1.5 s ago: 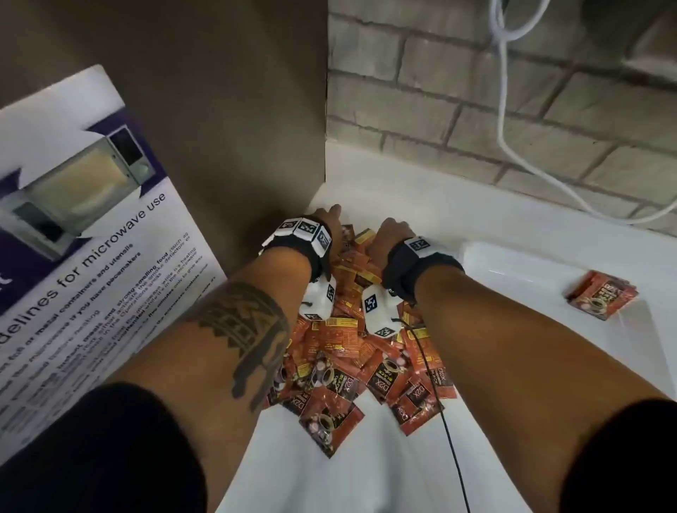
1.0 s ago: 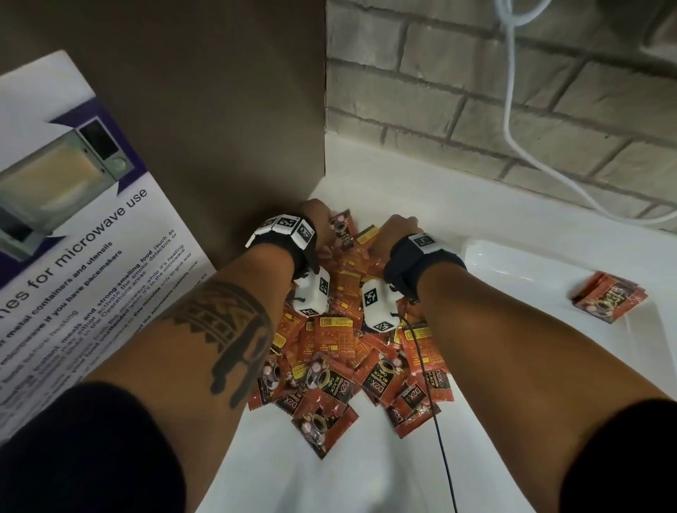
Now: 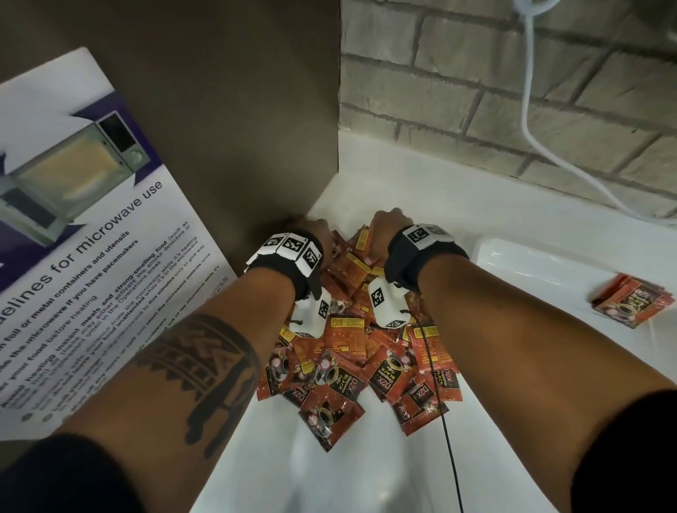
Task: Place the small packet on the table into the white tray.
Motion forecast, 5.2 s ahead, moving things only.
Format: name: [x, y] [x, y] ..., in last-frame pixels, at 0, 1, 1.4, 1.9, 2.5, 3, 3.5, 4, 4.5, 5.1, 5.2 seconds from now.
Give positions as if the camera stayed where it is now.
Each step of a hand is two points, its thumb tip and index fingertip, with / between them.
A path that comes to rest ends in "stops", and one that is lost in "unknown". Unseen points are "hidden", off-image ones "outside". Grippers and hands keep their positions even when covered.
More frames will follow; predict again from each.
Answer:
bunch of orange coffee packets: [337, 245] [341, 232] [355, 257] [361, 256] [367, 249] [364, 217] [522, 287] [522, 342] [499, 341] hidden hidden
bunch of orange coffee packets: [363, 242] [366, 245] [370, 230] [384, 259] [394, 249] [505, 233] [516, 351] [532, 362] [516, 350] hidden hidden
left hand: [325, 250]/[317, 231] [334, 240]/[326, 237] [352, 269]/[336, 263] [343, 268]/[336, 256] [353, 273]/[346, 261] [350, 224]/[350, 215] [500, 284]/[485, 282] [495, 327]/[501, 320] [384, 259]/[376, 240] [325, 256]/[310, 233] [328, 259]/[310, 238]
right hand: [360, 271]/[375, 238] [372, 265]/[381, 243] [370, 259]/[380, 242] [396, 269]/[404, 265] [402, 248]/[409, 243] [505, 235]/[505, 233] [521, 334]/[510, 317] [538, 339]/[523, 314] [519, 294]/[508, 280] [394, 300]/[410, 269] [388, 303]/[418, 263]

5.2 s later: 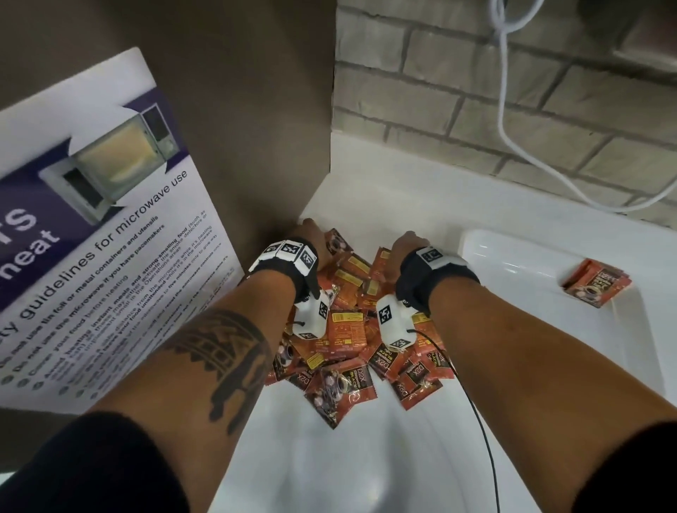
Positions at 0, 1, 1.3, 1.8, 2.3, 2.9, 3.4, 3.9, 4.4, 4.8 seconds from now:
bunch of orange coffee packets: [336, 246] [341, 273] [349, 274] [342, 263] [350, 230] [511, 268] [494, 295] [493, 286] stops
bunch of orange coffee packets: [379, 267] [378, 272] [377, 279] [378, 275] [459, 232] [529, 335] [529, 342] [511, 337] stops
left hand: [325, 253]/[306, 234] [335, 291]/[324, 265] [342, 300]/[329, 275] [338, 284]/[330, 271] [351, 238]/[343, 226] [516, 276]/[506, 273] [485, 301]/[472, 282] [487, 300]/[474, 283] [336, 279]/[321, 245] [300, 277]/[292, 262]
right hand: [382, 292]/[408, 255] [381, 283]/[400, 281] [374, 304]/[389, 288] [378, 284]/[397, 279] [452, 241]/[462, 236] [516, 313]/[522, 307] [507, 315]/[508, 304] [503, 313]/[515, 305] [472, 273]/[467, 284] [351, 289]/[360, 261]

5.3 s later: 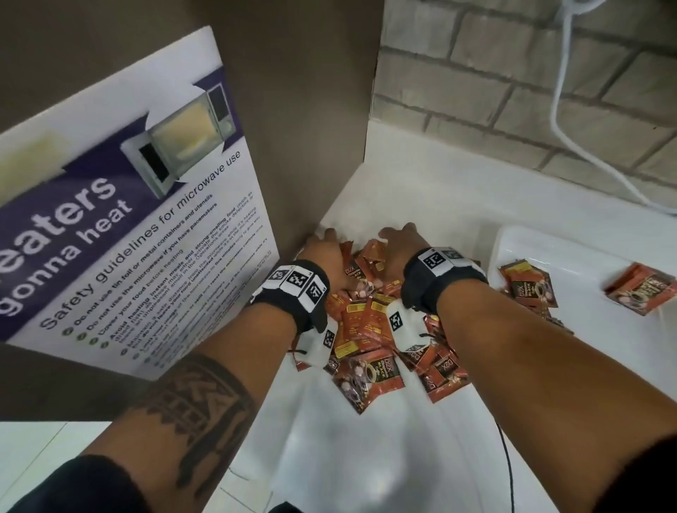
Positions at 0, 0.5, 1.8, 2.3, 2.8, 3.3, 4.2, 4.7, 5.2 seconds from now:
bunch of orange coffee packets: [349, 262] [357, 270] [340, 255] [343, 295] [345, 285] [341, 278] [524, 275] [525, 282] [512, 282]
bunch of orange coffee packets: [372, 259] [386, 280] [372, 298] [380, 290] [380, 284] [507, 246] [549, 322] [538, 310] [521, 320]
left hand: [361, 289]/[331, 238] [379, 275]/[344, 248] [345, 263]/[332, 250] [343, 317]/[340, 281] [345, 312]/[336, 272] [346, 293]/[344, 270] [552, 278]/[520, 262] [531, 272]/[519, 248] [488, 268]/[481, 268]
right hand: [387, 283]/[384, 243] [372, 264]/[400, 271] [381, 317]/[388, 295] [383, 302]/[396, 262] [383, 291]/[399, 279] [509, 251]/[518, 243] [581, 314]/[564, 309] [567, 297]/[560, 304] [563, 308]/[558, 304]

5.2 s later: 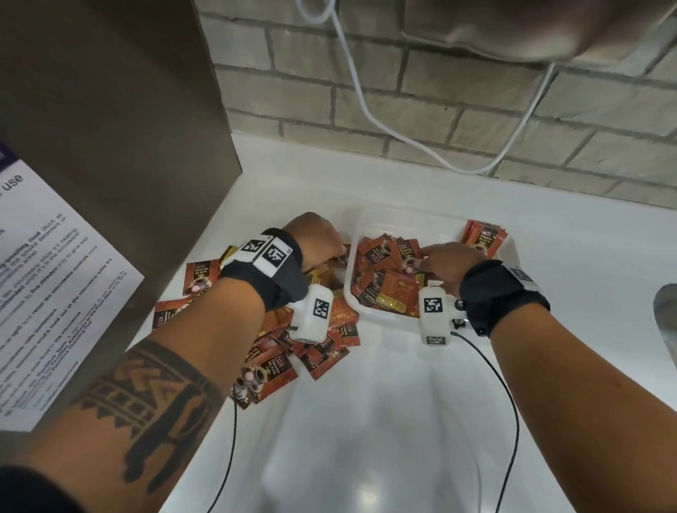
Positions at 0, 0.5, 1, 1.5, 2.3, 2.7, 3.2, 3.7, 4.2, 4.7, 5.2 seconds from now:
bunch of orange coffee packets: hidden hidden [323, 282] [311, 280] [222, 274] [206, 294] [222, 292] [222, 285] [210, 275] [210, 267] [214, 242]
bunch of orange coffee packets: hidden [333, 253] [333, 253] [326, 252] [312, 256] [253, 280] [261, 260] [251, 260] [248, 255] [394, 218] [388, 243]
left hand: [339, 247]/[339, 248] [273, 257]/[275, 255] [329, 298]/[304, 255] [312, 293]/[299, 278] [225, 274]/[211, 268] [195, 294]/[188, 296] [221, 287]/[204, 275] [227, 289]/[209, 272] [221, 291]/[209, 275] [213, 272]/[209, 263] [222, 249]/[210, 243]
right hand: [417, 269]/[419, 267] [424, 258]/[428, 251] [386, 247]/[394, 245] [328, 253]/[335, 246] [311, 253]/[317, 251] [250, 290]/[263, 279] [267, 262]/[272, 262] [251, 275]/[257, 255] [252, 252]/[254, 252] [389, 222]/[404, 226] [392, 228]/[409, 243]

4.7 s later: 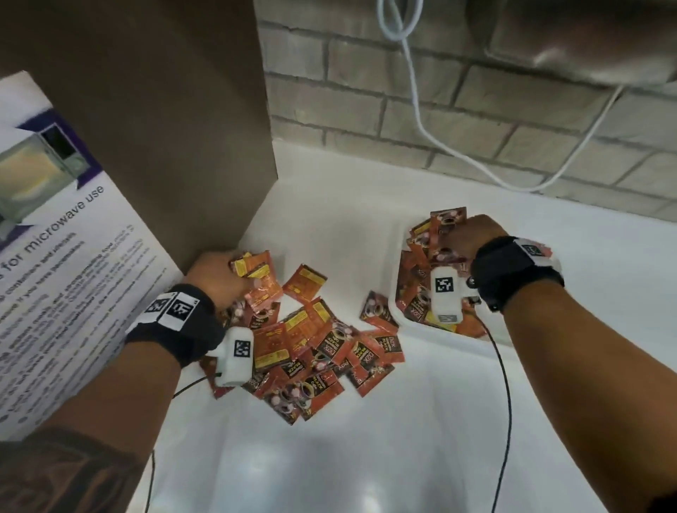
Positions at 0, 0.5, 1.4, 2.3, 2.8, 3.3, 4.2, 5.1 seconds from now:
bunch of orange coffee packets: [257, 276] [263, 252] [439, 246] [424, 250] stops
bunch of orange coffee packets: [439, 233] [432, 258] hidden hidden hidden hidden hidden hidden
bunch of orange coffee packets: [305, 282] [305, 282] [305, 282] [305, 282] [305, 282] [308, 280] [302, 276] [322, 312]
bunch of orange coffee packets: [379, 312] [379, 312] [379, 312] [379, 312] [379, 312] [361, 300] [336, 321] [350, 350]
left hand: [258, 281]/[255, 272] [271, 260]/[259, 252] [429, 259]/[412, 230] [293, 268]/[290, 256] [310, 292]/[301, 260] [309, 296]/[289, 262] [305, 289]/[299, 263] [309, 331]/[314, 290]
right hand: [437, 237]/[450, 242] [439, 243]/[457, 259] [450, 247]/[451, 248] [451, 257]/[455, 260] [378, 310]/[370, 283] [367, 300]/[359, 276] [344, 341]/[333, 319] [360, 369]/[360, 345]

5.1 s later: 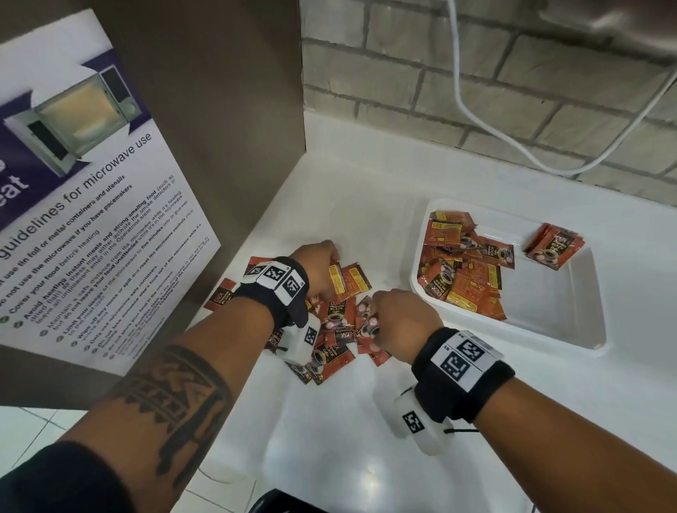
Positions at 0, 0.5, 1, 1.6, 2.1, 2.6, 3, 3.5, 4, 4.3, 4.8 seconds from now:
bunch of orange coffee packets: [343, 280] [342, 276] [323, 242] [346, 224] [459, 230] [523, 292] [498, 300] stops
bunch of orange coffee packets: [367, 320] [378, 304] [336, 314] [354, 297] [524, 294] [541, 309] [529, 305] [539, 311] stops
orange coffee packet: hidden hidden hidden hidden [395, 348] [395, 348] [395, 348] [395, 348] [390, 345] [356, 296] [295, 297]
orange coffee packet: hidden hidden hidden [415, 340] [415, 340] [408, 341] [402, 342] [396, 343] [407, 341] [398, 350] [320, 333]
left hand: [328, 299]/[335, 261] [334, 291]/[330, 277] [328, 254]/[318, 241] [353, 237]/[344, 231] [463, 246]/[450, 237] [531, 317]/[507, 289] [502, 267]/[486, 250] [392, 323]/[377, 292] [381, 341]/[386, 317] [342, 308]/[347, 296] [289, 312]/[274, 292]
right hand: [376, 338]/[377, 316] [381, 314]/[385, 308] [341, 330]/[345, 304] [358, 310]/[378, 312] [529, 298]/[542, 303] [526, 320]/[537, 287] [532, 314]/[538, 290] [415, 332]/[401, 317] [406, 351]/[412, 324] [398, 359]/[402, 328] [326, 365]/[312, 344]

